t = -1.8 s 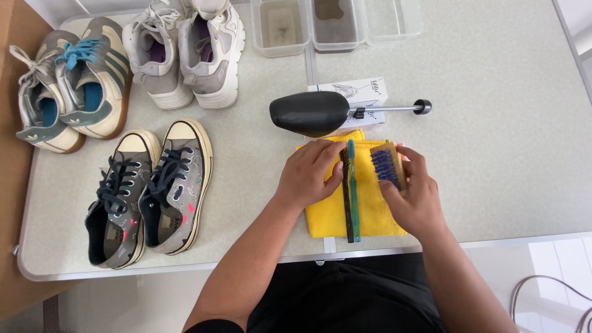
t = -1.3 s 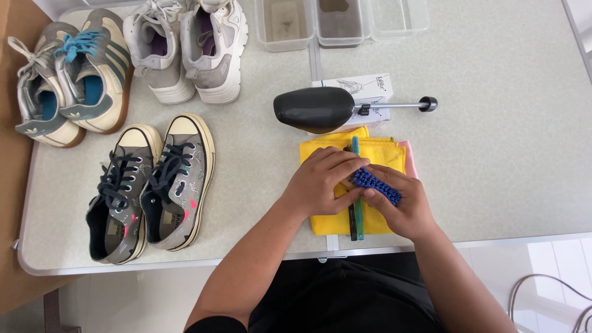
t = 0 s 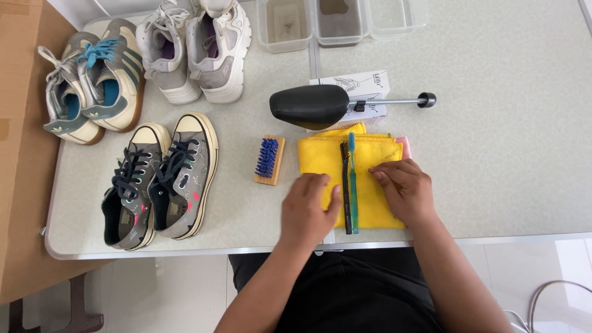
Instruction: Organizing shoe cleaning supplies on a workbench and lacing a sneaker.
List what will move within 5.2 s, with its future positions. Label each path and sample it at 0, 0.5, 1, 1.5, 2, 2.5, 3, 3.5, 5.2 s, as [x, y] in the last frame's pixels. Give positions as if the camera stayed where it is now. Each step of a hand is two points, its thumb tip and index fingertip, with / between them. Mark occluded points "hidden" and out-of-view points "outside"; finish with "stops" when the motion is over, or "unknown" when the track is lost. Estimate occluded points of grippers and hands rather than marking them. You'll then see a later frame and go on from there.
teal toothbrush and thin black brush: [350, 184] [337, 179] [286, 184] [282, 187] stops
pink cloth: [405, 148] [405, 148] [405, 148] [411, 173] [461, 176] [346, 210] [344, 212] [360, 248] [506, 251]
yellow cloth: [350, 181] [350, 181] [350, 181] [354, 176] [352, 186] [365, 189] stops
left hand: [341, 188]/[330, 181] [337, 188]/[327, 184] [288, 193]/[277, 179] [353, 212]/[351, 200] [366, 230]/[349, 205] [309, 195]/[331, 214] [320, 202]/[333, 221] [306, 246]/[288, 254] [366, 220]/[376, 196]
right hand: [377, 170]/[373, 172] [393, 164]/[377, 163] [412, 163]/[404, 158] [400, 180]/[403, 178] [497, 177]/[514, 172] [383, 217]/[391, 215] [380, 215]/[393, 216] [434, 263]/[457, 255] unknown

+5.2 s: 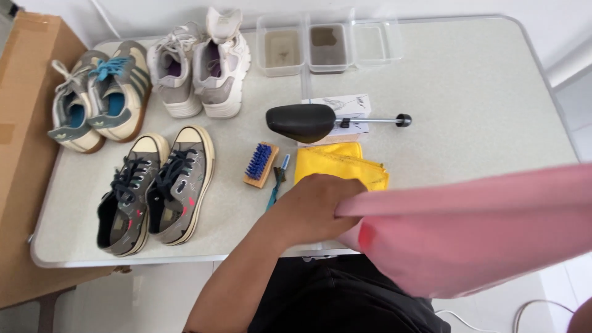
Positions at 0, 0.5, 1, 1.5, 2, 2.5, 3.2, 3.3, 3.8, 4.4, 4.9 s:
teal toothbrush and thin black brush: [276, 190] [276, 190] [276, 190] [276, 190] [276, 190] [284, 180] [271, 196] [270, 193] [277, 189] [277, 180] [275, 183]
pink cloth: [467, 231] [575, 174] outside [504, 155] [531, 150] [532, 145] [540, 147] [540, 147] [529, 158] [461, 140] [461, 140]
yellow cloth: [340, 166] [340, 166] [340, 166] [340, 166] [340, 166] [340, 166] [340, 166] [340, 166] [340, 166] [340, 190] [340, 188]
left hand: [353, 215]/[362, 195] [388, 154]/[382, 147] [460, 56]/[480, 43] [367, 203]/[385, 193] [308, 215]/[316, 217] [297, 202]/[302, 206] [265, 213]/[270, 217] [266, 213]/[271, 217] [276, 210]/[284, 213] [275, 209]/[283, 212] [336, 193]/[337, 179]

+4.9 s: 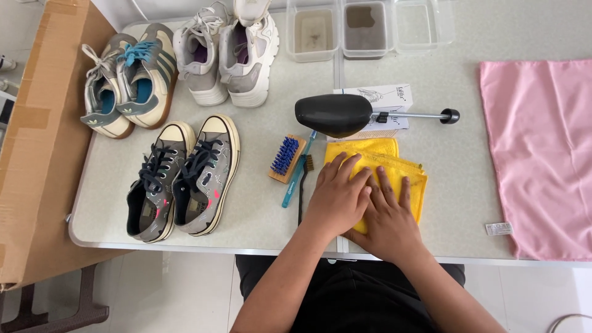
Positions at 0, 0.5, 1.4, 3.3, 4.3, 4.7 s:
yellow cloth: [373, 185] [374, 194] [376, 196] stops
black shoe tree with metal rod: [355, 116] [355, 116] [474, 61] [583, 120] stops
pair of white product boxes: [381, 106] [381, 106] [381, 106] [381, 106] [403, 81] [395, 75]
left hand: [368, 190]/[369, 174] [371, 175]/[376, 165] [372, 175]/[375, 164] [356, 142]/[359, 118] [410, 118]/[368, 78] [410, 110]/[347, 74]
right hand: [338, 232]/[354, 185] [385, 166]/[388, 145] [472, 101]/[481, 98] unknown

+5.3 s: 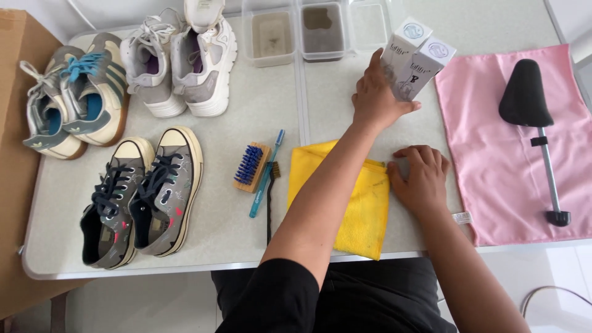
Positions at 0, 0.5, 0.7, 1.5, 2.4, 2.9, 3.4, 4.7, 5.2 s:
yellow cloth: [344, 202] [344, 202] [344, 202] [343, 196] [403, 283] [369, 178] [361, 194] [345, 176] [345, 174]
pair of white product boxes: [413, 63] [416, 51] stops
left hand: [417, 104]/[374, 49] [389, 108]/[377, 77] [322, 160]/[329, 126] [308, 172]/[307, 144] [276, 276]/[269, 276] [229, 89]/[239, 77] [247, 274]/[261, 244] [310, 163]/[312, 136] [339, 189]/[329, 143]
right hand: [392, 166]/[396, 155] [395, 164]/[397, 157] [394, 162]/[400, 158] [379, 181]/[385, 165] unknown

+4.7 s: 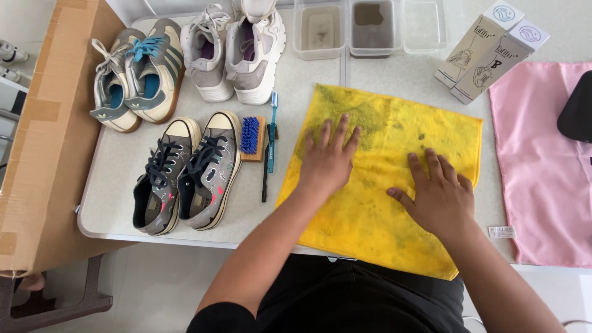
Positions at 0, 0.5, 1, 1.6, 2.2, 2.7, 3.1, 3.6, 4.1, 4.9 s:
yellow cloth: [384, 178] [386, 175] [387, 184] [373, 183] [401, 189] [382, 166] [375, 164] [369, 167] [364, 168] [364, 168]
left hand: [352, 160]/[356, 133] [380, 189]/[374, 142] [389, 198]/[362, 159] [368, 219]/[381, 178] [321, 182]/[337, 157] [358, 174]/[350, 136] [352, 159]/[344, 129] [361, 149]/[347, 120] [377, 137]/[367, 108] [377, 132]/[368, 104]
right hand: [390, 187]/[412, 157] [401, 229]/[430, 191] [440, 201]/[449, 180] [435, 232]/[445, 230] [430, 239]/[436, 219] [429, 215]/[444, 183] [404, 210]/[423, 178] [387, 200]/[402, 168] [386, 203]/[401, 172] [488, 36]/[519, 9]

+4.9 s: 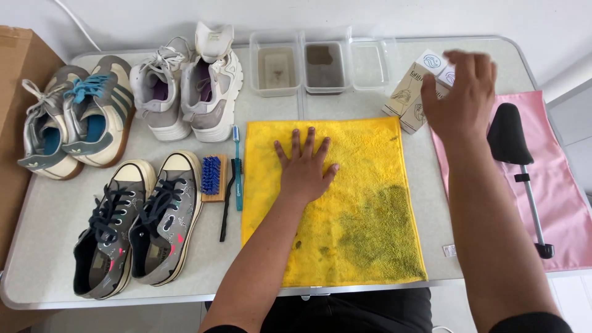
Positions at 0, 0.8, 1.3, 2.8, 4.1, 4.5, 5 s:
pair of white product boxes: [416, 93] [432, 112] [406, 128] hidden [430, 87] stops
striped sneaker with blue laces: [99, 113] [99, 113] [99, 113] [99, 113] [61, 135] [291, 178] [330, 191]
left hand: [338, 164]/[326, 137] [337, 158]/[330, 132] [343, 167]/[347, 156] [302, 165]/[308, 153] [79, 208]/[90, 210] [289, 236]/[271, 249] [369, 244]/[367, 230]
right hand: [422, 80]/[443, 59] [447, 84]/[470, 78] [407, 110]/[432, 91] [331, 199]/[341, 165] [331, 200]/[339, 171] [338, 197]/[342, 173] [371, 189]/[367, 162]

